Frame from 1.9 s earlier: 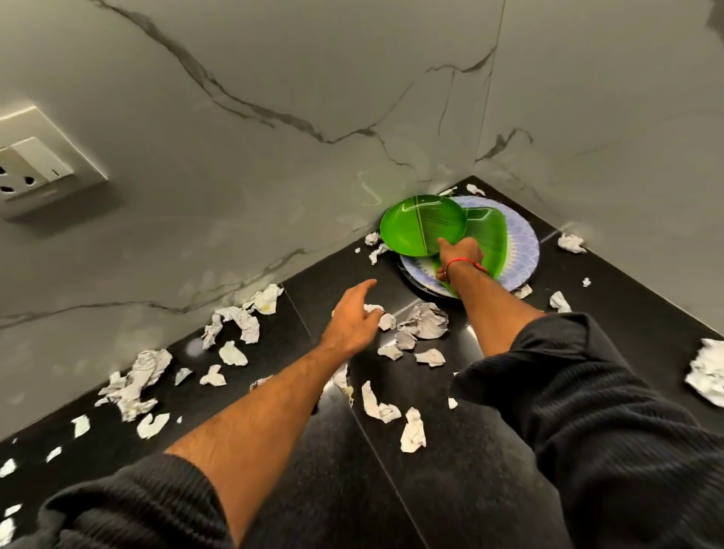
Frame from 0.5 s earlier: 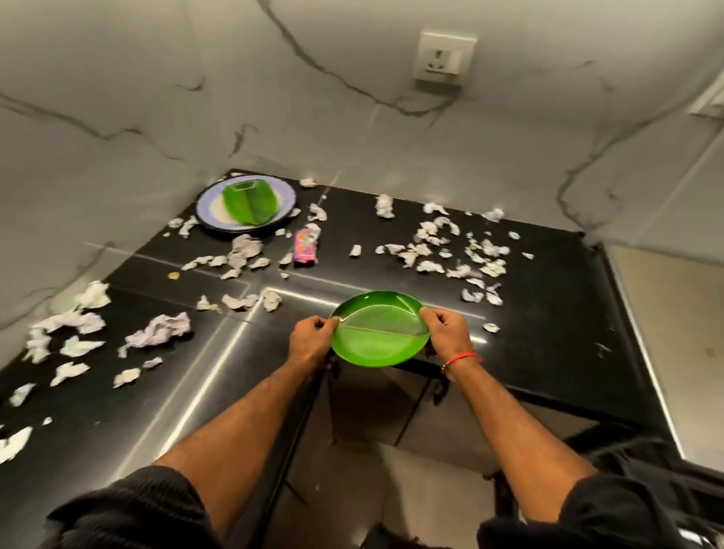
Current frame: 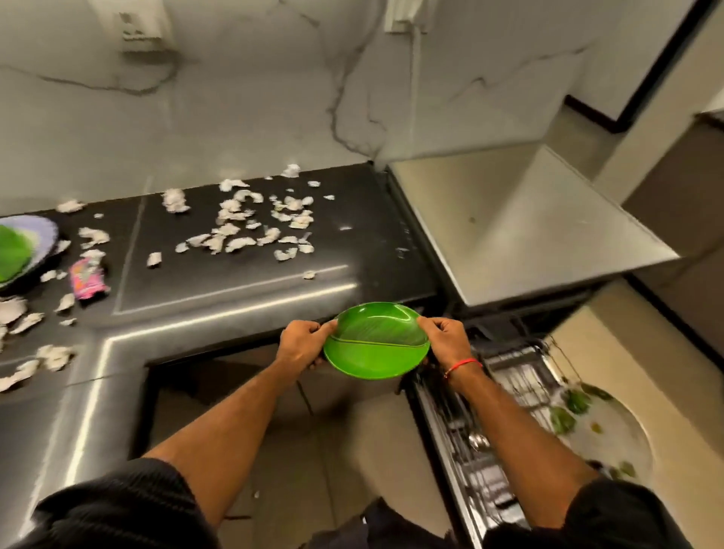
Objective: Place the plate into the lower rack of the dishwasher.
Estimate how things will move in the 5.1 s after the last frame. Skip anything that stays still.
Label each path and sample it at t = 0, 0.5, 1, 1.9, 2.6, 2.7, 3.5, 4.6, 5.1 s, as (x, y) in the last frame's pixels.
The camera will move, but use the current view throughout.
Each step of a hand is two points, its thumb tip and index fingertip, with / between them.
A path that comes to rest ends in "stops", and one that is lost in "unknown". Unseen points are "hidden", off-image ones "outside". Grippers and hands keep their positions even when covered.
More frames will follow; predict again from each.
round green plate: (377, 340) (541, 412) (583, 401) (548, 373) (535, 372) stops
left hand: (342, 324)/(334, 348) (490, 377)/(490, 391) (542, 362)/(535, 365) (545, 346)/(529, 355) (533, 347)/(515, 345) (532, 346)/(514, 345) (520, 347)/(512, 345) (523, 342)/(519, 344) (515, 348)/(520, 349)
right hand: (425, 326)/(424, 345) (589, 408)/(579, 420) (628, 434)/(627, 422) (541, 413)/(562, 397) (530, 409)/(552, 394) (529, 408)/(552, 393) (527, 407)/(548, 394) (540, 398)/(551, 389) (544, 404)/(552, 392)

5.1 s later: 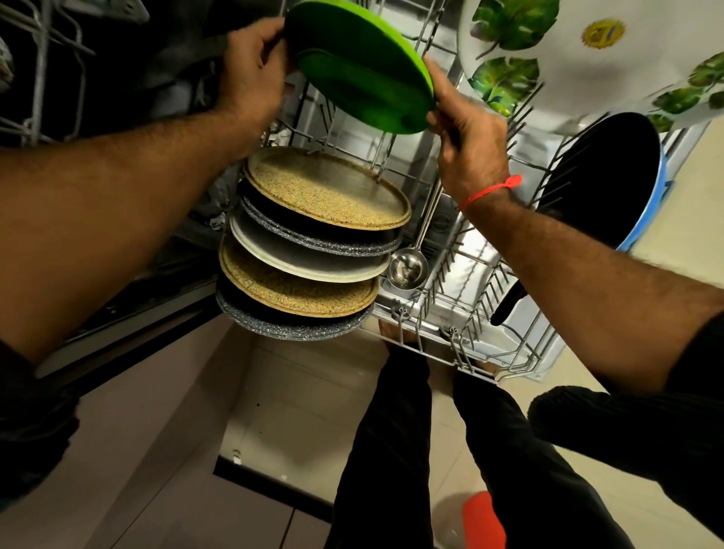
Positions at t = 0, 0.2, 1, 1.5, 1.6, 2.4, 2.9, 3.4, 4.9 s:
round green plate: (360, 66) (363, 68) (358, 105) stops
left hand: (282, 43)/(298, 27) (284, 56)/(298, 35) (275, 98)/(281, 86) (233, 238)/(224, 174) (209, 335)/(189, 256) unknown
right hand: (446, 119)/(444, 63) (455, 113)/(447, 53) (443, 166)/(445, 121) (485, 226)/(454, 182) (490, 279)/(444, 230) unknown

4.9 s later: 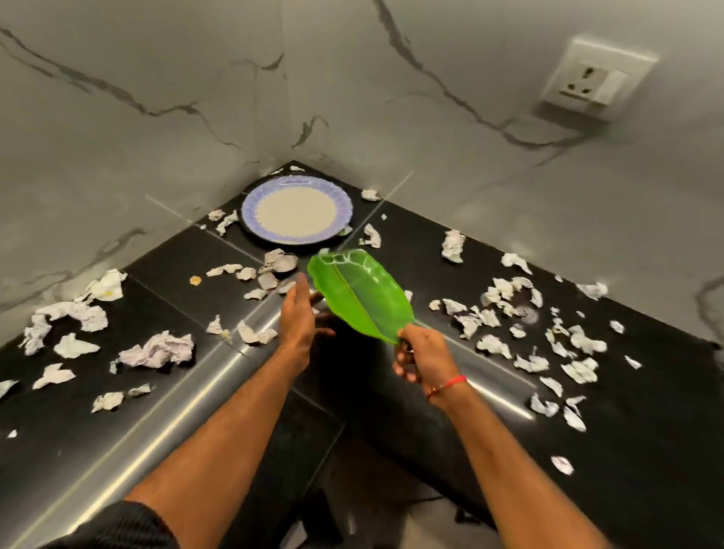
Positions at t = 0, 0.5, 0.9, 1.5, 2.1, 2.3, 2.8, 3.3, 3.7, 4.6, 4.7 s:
green leaf-shaped plate: (360, 294) (546, 472) outside outside outside outside outside outside outside outside outside
left hand: (311, 280)/(324, 285) (483, 452)/(478, 406) outside outside outside outside outside outside outside outside outside
right hand: (404, 340)/(408, 354) outside outside outside outside outside outside outside outside outside outside

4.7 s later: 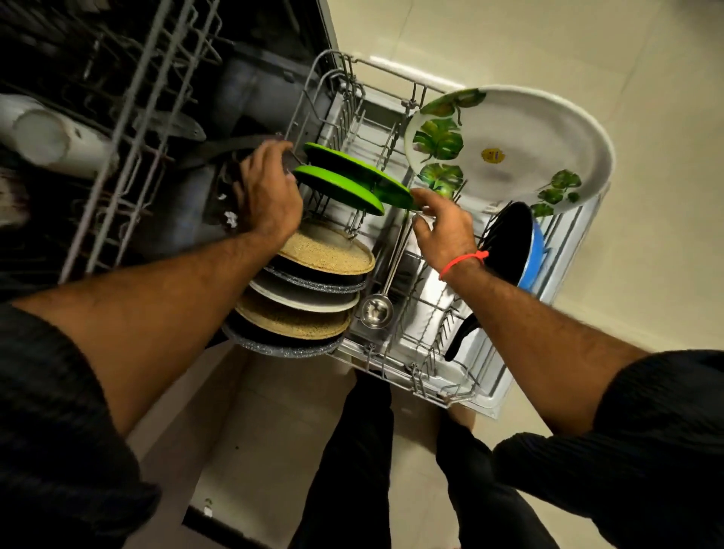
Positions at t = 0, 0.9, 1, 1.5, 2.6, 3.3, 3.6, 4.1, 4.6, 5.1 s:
right hand: (420, 218)/(413, 192) outside unknown

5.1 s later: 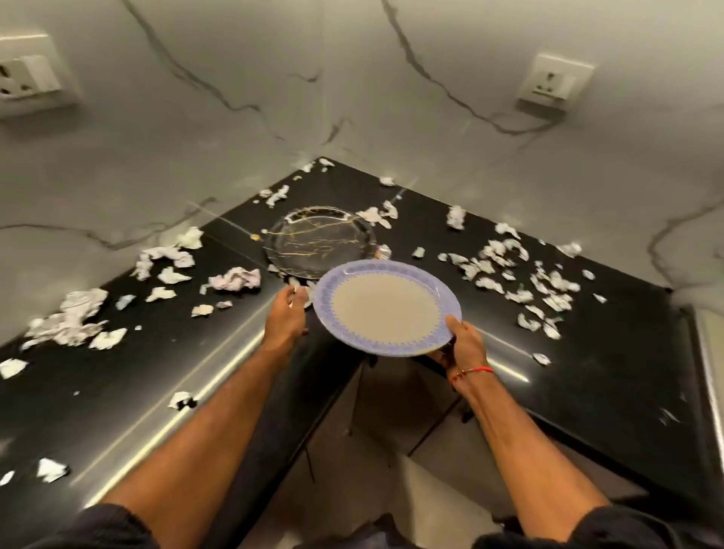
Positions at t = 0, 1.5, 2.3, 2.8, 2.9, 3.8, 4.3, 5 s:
white plate with blue rim: (387, 308) outside outside outside outside outside outside outside
left hand: (308, 288)/(310, 291) outside outside outside outside outside outside outside
right hand: (450, 321)/(444, 322) outside outside outside outside outside outside outside

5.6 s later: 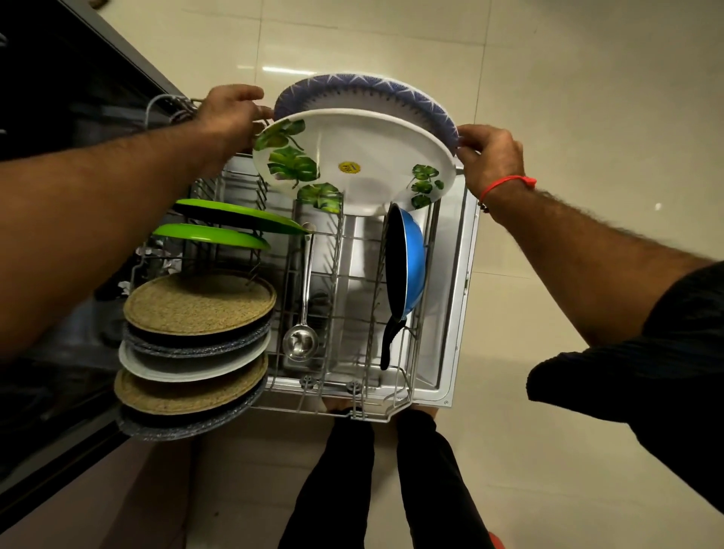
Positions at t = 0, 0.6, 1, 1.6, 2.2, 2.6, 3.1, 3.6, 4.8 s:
left hand: (256, 113)/(258, 95) (260, 199)/(261, 144) (247, 400)/(221, 333) unknown
right hand: (465, 151)/(458, 131) (465, 196)/(463, 166) (458, 359)/(442, 316) unknown

